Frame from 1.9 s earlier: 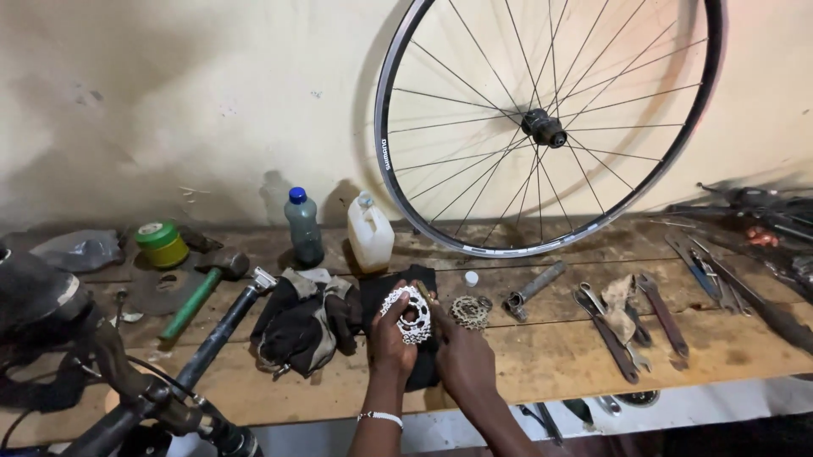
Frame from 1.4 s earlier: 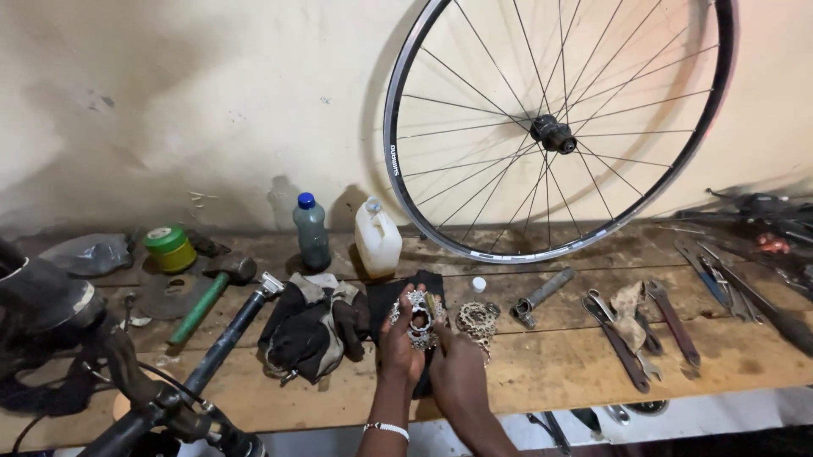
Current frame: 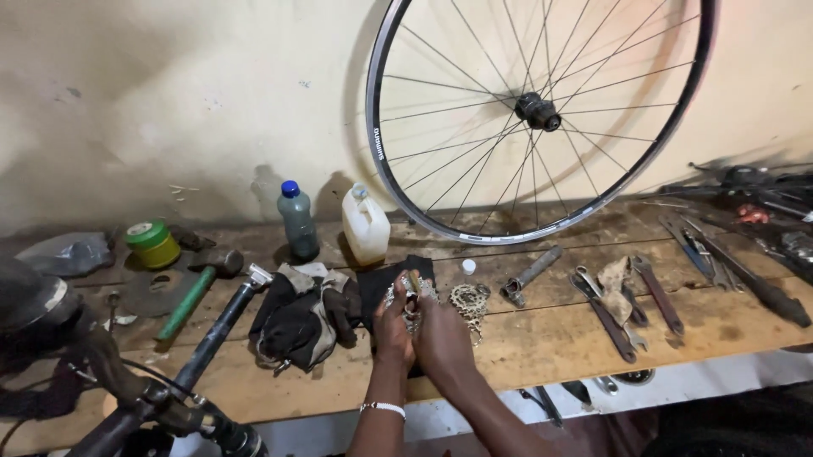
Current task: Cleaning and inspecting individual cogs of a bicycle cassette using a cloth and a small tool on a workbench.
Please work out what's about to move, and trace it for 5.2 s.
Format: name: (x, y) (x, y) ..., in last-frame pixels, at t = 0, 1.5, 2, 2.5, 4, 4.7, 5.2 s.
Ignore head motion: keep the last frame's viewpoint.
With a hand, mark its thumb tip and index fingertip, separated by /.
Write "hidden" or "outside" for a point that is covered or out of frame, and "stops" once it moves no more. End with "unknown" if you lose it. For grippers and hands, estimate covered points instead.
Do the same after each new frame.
yellow toothbrush: (417, 286) (429, 306) (426, 313) (425, 330) (404, 315) (396, 315) (386, 321)
left hand: (400, 281)/(405, 276) (394, 280)/(403, 271) (391, 279)/(399, 271) (389, 279)/(400, 271) (386, 283)/(396, 272) (365, 292)/(393, 274) (365, 289)/(393, 265)
right hand: (430, 320)/(415, 312) (444, 358)/(434, 317) (435, 354)/(429, 325) (436, 373)/(429, 339) (415, 340)/(416, 343) (402, 344)/(407, 341) (400, 346)/(399, 346)

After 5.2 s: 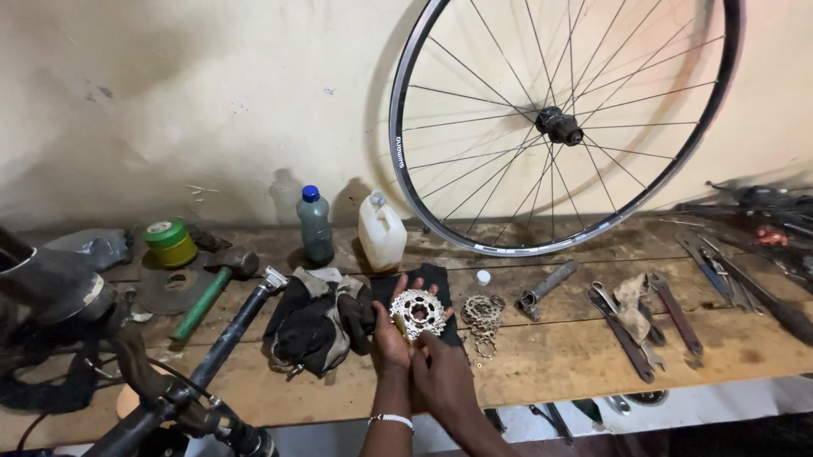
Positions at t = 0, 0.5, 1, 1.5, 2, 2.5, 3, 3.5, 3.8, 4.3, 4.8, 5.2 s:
large silver cassette cog cluster: (418, 314) (418, 310) (420, 310) (420, 307) (420, 313) (419, 314) (418, 310) (418, 308) (423, 310) (436, 317) (451, 324) (451, 324)
yellow toothbrush: (403, 329) (405, 312) (411, 325) (405, 310) (400, 322) (416, 341) (423, 341) (431, 343) (416, 339) (487, 326) (528, 316) (538, 302)
left hand: (381, 296)/(408, 273) (375, 296)/(407, 274) (369, 294)/(401, 273) (367, 298)/(371, 295) (372, 294)/(394, 272) (365, 300)/(405, 271) (357, 299)/(403, 270) (357, 299)/(402, 269) (379, 290)/(407, 272) (405, 291)/(415, 279) (411, 301)/(415, 289) (449, 305)/(452, 295)
right hand: (417, 354)/(416, 354) (420, 331)/(417, 339) (413, 340)/(417, 342) (419, 324)/(424, 337) (415, 337)/(421, 353) (424, 362)/(433, 377) (438, 350)/(452, 359) (447, 352)/(460, 360) (433, 351)/(447, 373) (481, 340)/(488, 360) (514, 329)/(506, 335) (520, 315)/(518, 332)

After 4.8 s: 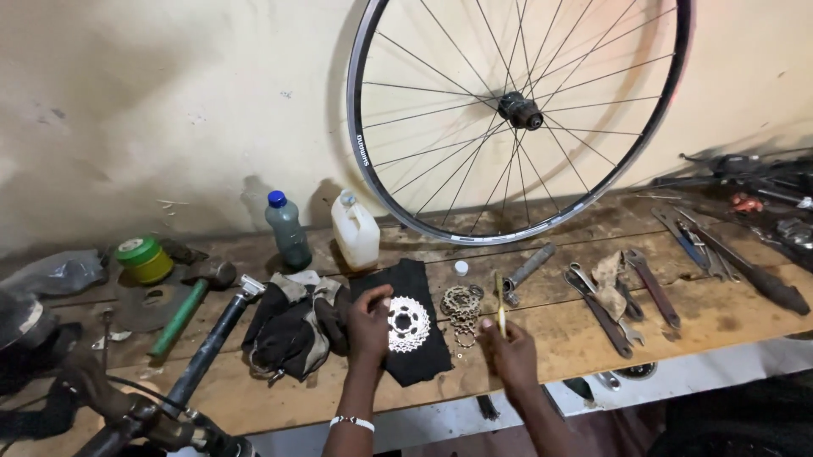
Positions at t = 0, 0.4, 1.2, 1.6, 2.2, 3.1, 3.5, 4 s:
yellow toothbrush: (500, 306) (510, 292) (513, 288) (537, 294) (545, 298) stops
small silver cog: hidden hidden (463, 302) (482, 296) (516, 317) (515, 326) (515, 326) hidden
small silver cog: hidden hidden hidden hidden (470, 301) (501, 294) (519, 320) (513, 326)
left hand: (386, 300)/(389, 288) (422, 301)/(424, 292) (443, 294)/(451, 288) (466, 291)/(472, 283) (467, 311)/(467, 297) (484, 285)/(486, 283) (511, 311)/(512, 309) (482, 323)/(468, 301)
right hand: (487, 320)/(480, 327) (492, 306)/(492, 323) (491, 300)/(493, 318) (501, 301)/(499, 298) (538, 307)/(534, 318) (534, 311)/(535, 314) stops

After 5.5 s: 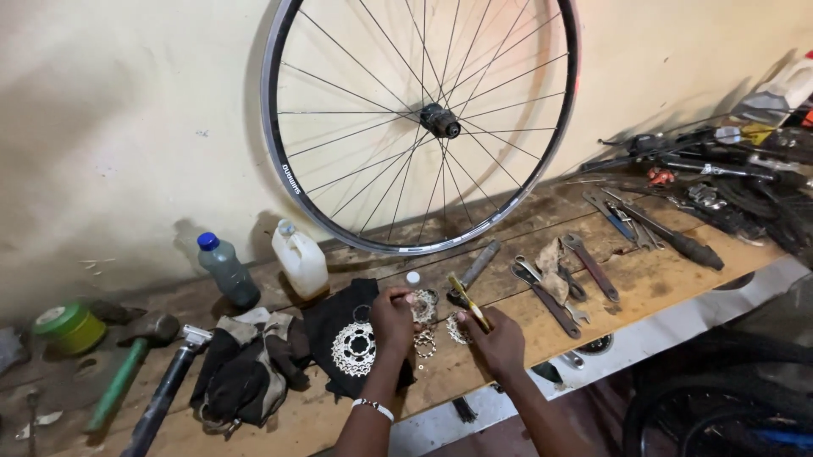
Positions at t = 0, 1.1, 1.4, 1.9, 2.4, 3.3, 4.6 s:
yellow toothbrush: (469, 303) (437, 286) (462, 286) (511, 295) (472, 299) (441, 296) (435, 321)
small silver cog: (422, 306) (404, 294) (431, 305) (477, 316) (457, 331) hidden hidden
left hand: (406, 299)/(413, 292) (395, 285)/(389, 280) (419, 295)/(413, 290) (459, 308)/(460, 307) (409, 326)/(410, 318) (404, 313)/(410, 310) (411, 328)/(419, 325)
right hand: (460, 312)/(466, 330) (422, 304)/(428, 308) (443, 311)/(448, 309) (492, 316)/(494, 317) (455, 323)/(462, 323) (427, 315)/(428, 314) (438, 345)/(448, 360)

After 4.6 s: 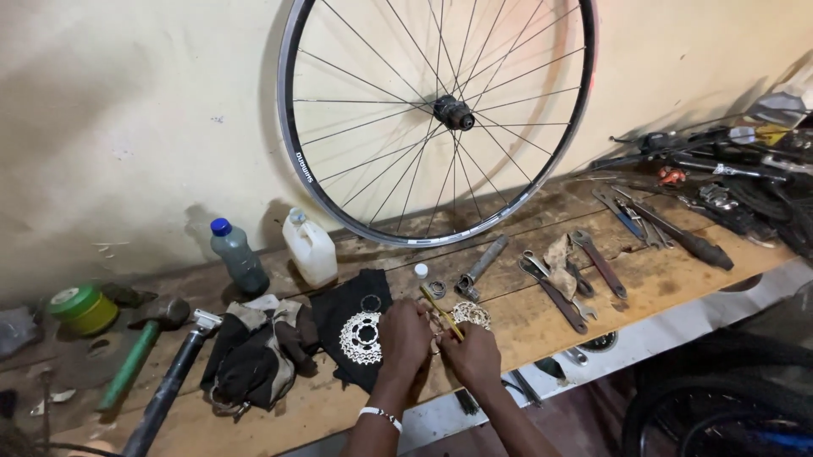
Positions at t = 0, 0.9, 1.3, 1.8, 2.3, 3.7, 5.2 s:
yellow toothbrush: (442, 312) (492, 295) (435, 302) (381, 328) (392, 339) (392, 329) (391, 330)
medium silver cog: (434, 333) (435, 311) (355, 332) (358, 329) (358, 325) (366, 330) (366, 334)
left hand: (418, 318)/(426, 316) (442, 310)/(446, 306) (359, 335)/(351, 320) (363, 340)/(353, 320) (369, 337)/(354, 318) (375, 340)/(357, 320) (378, 343)/(359, 326)
right hand: (444, 335)/(455, 350) (485, 319)/(489, 320) (436, 318)/(437, 315) (396, 343)/(390, 332) (404, 376)/(401, 351) (402, 371)/(400, 343) (400, 373)/(400, 344)

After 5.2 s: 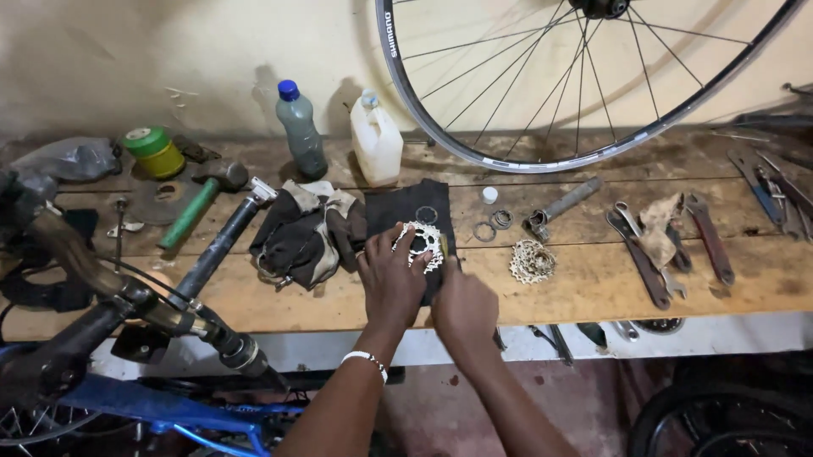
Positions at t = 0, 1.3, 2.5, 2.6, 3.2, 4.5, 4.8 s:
yellow toothbrush: (445, 248) (445, 243) (444, 244) (444, 240) (443, 260) (443, 268) (444, 258)
right hand: (445, 292)/(450, 264) (449, 286)/(449, 269) (446, 279)/(449, 262) (444, 273)/(444, 261) (450, 298)/(447, 284) (440, 306)/(446, 286) (443, 304)/(450, 270)

